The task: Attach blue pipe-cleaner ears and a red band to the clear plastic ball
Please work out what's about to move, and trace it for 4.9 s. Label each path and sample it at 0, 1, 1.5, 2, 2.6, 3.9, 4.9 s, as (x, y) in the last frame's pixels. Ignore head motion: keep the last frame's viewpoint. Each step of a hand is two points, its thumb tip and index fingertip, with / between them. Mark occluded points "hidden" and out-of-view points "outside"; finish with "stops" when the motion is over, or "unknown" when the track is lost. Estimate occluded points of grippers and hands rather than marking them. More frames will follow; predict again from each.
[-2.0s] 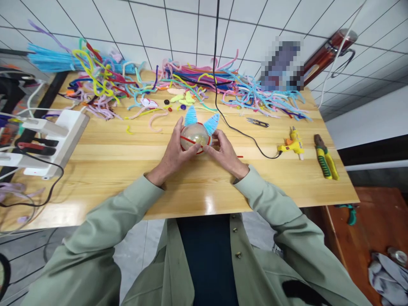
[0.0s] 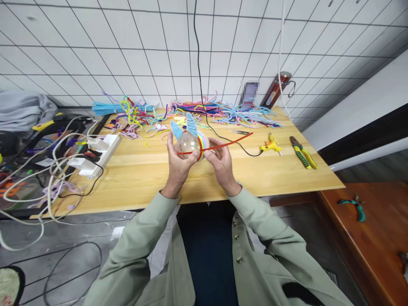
clear plastic ball with blue ears: (189, 144) (183, 143) (183, 145) (184, 144) (185, 133) (183, 97) (175, 86)
red pipe cleaner: (226, 144) (238, 142) (240, 148) (237, 150) (227, 155) (239, 108) (232, 132)
yellow and green pliers: (302, 153) (302, 153) (302, 153) (302, 153) (302, 153) (262, 150) (204, 155)
left hand: (197, 151)/(171, 131) (201, 153)/(157, 126) (205, 159)/(152, 127) (204, 160)/(164, 127) (195, 142)/(163, 121) (192, 99)/(164, 83) (194, 99)/(144, 64)
right hand: (203, 152)/(209, 142) (203, 151)/(204, 154) (204, 151)/(205, 158) (203, 150)/(204, 155) (270, 153)/(279, 145) (259, 155)/(252, 155) (205, 146)/(201, 133)

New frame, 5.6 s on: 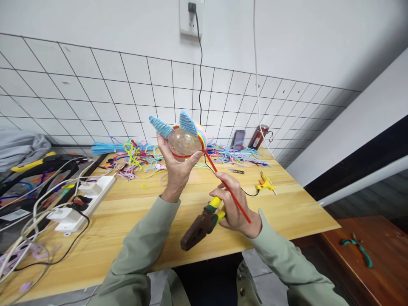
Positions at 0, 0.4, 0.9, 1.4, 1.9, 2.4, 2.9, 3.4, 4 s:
clear plastic ball with blue ears: (184, 142) (175, 139) (177, 140) (179, 139) (185, 146) (193, 150) (198, 151) (199, 150) (203, 150)
red pipe cleaner: (228, 189) (229, 173) (233, 175) (237, 171) (241, 184) (251, 187) (257, 183) (248, 180) (248, 176)
yellow and green pliers: (206, 221) (230, 198) (216, 174) (218, 180) (218, 175) (220, 170) (223, 172) stops
left hand: (203, 155)/(160, 124) (195, 151)/(146, 124) (199, 152)/(147, 124) (202, 149)/(150, 126) (208, 157)/(157, 132) (217, 163)/(165, 135) (220, 165)/(171, 135) (219, 166)/(174, 135) (219, 167)/(179, 134)
right hand: (214, 205)/(209, 194) (227, 203)/(224, 201) (207, 189)/(202, 176) (209, 195)/(202, 184) (211, 180)/(214, 164) (214, 175)/(218, 157) (214, 176)/(216, 167) (214, 178)/(214, 168) (218, 178)/(219, 169)

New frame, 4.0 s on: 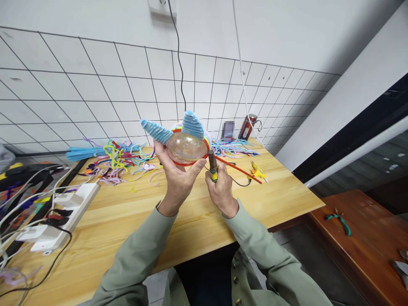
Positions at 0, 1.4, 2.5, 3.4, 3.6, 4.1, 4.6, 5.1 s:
clear plastic ball with blue ears: (187, 146) (193, 150) (196, 152) (190, 147) (188, 146) (189, 145) (192, 147) (194, 147)
red pipe cleaner: (237, 168) (266, 192) (276, 193) (250, 177) (244, 173) (237, 177) (222, 203) (254, 160)
yellow and green pliers: (213, 167) (214, 168) (215, 169) (223, 176) (220, 182) (222, 186) stops
left hand: (206, 163)/(159, 131) (207, 168)/(168, 135) (211, 168)/(172, 137) unknown
right hand: (209, 172)/(209, 164) (210, 172)/(221, 151) (213, 170)/(216, 160) (221, 183)/(225, 166) (219, 189)/(226, 181) (218, 175)/(223, 159) (209, 170)/(202, 169) (215, 157)/(212, 158)

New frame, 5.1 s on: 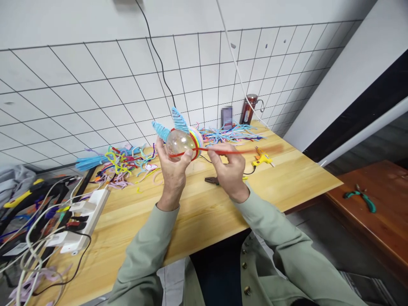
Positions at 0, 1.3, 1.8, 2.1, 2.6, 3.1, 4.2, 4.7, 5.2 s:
clear plastic ball with blue ears: (182, 143) (196, 148) (194, 145) (193, 145) (188, 144) stops
red pipe cleaner: (238, 151) (278, 148) stops
left hand: (192, 151)/(162, 132) (201, 153)/(183, 134) (195, 151)/(175, 133) (194, 150)/(174, 133) (190, 150)/(169, 133) (192, 149)/(167, 133) (196, 149)/(166, 133) (173, 141)/(172, 136) (186, 145)/(173, 136)
right hand: (204, 151)/(202, 152) (228, 158)/(228, 146) (200, 154)/(206, 137) (198, 153)/(205, 137) (194, 152)/(200, 136) (192, 148)/(199, 135) (199, 143)/(202, 137) stops

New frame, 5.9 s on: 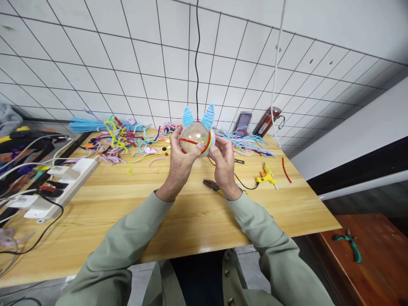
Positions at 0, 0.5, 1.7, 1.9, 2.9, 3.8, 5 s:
clear plastic ball with blue ears: (196, 139) (197, 141) (176, 191) (176, 190) (170, 181) (169, 182) (179, 185)
left hand: (203, 143)/(182, 127) (203, 145)/(184, 128) (189, 198)/(165, 172) (188, 199)/(167, 173) (176, 181)/(163, 170) (179, 200)/(168, 172) (181, 196)/(181, 176)
right hand: (212, 145)/(213, 138) (210, 145)/(213, 140) (186, 200)/(173, 188) (186, 201)/(170, 186) (180, 190)/(174, 183) (179, 188)/(173, 185) (221, 197)/(223, 184)

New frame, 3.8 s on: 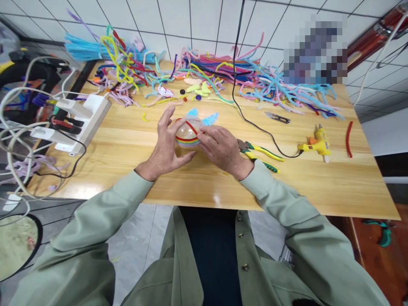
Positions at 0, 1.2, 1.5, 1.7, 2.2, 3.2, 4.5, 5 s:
clear plastic ball with blue ears: (189, 133) (200, 139) stops
yellow and green pliers: (258, 154) (266, 157) (265, 154) (263, 151) (259, 144) (352, 160) (367, 184) (367, 184)
yellow hot glue gun: (316, 145) (316, 145) (316, 145) (316, 145) (316, 145) (316, 145) hidden (318, 136)
left hand: (199, 156)/(187, 120) (201, 152)/(203, 128) (200, 151)/(206, 127) (201, 151)/(205, 126) (202, 152)/(204, 125) (205, 155)/(204, 122) (205, 153)/(203, 131) (204, 152)/(205, 135)
right hand: (200, 143)/(193, 138) (248, 160)/(253, 146) (248, 158)/(251, 146) (249, 157)/(250, 145) (249, 152)/(251, 140) (340, 166)/(350, 163) unknown

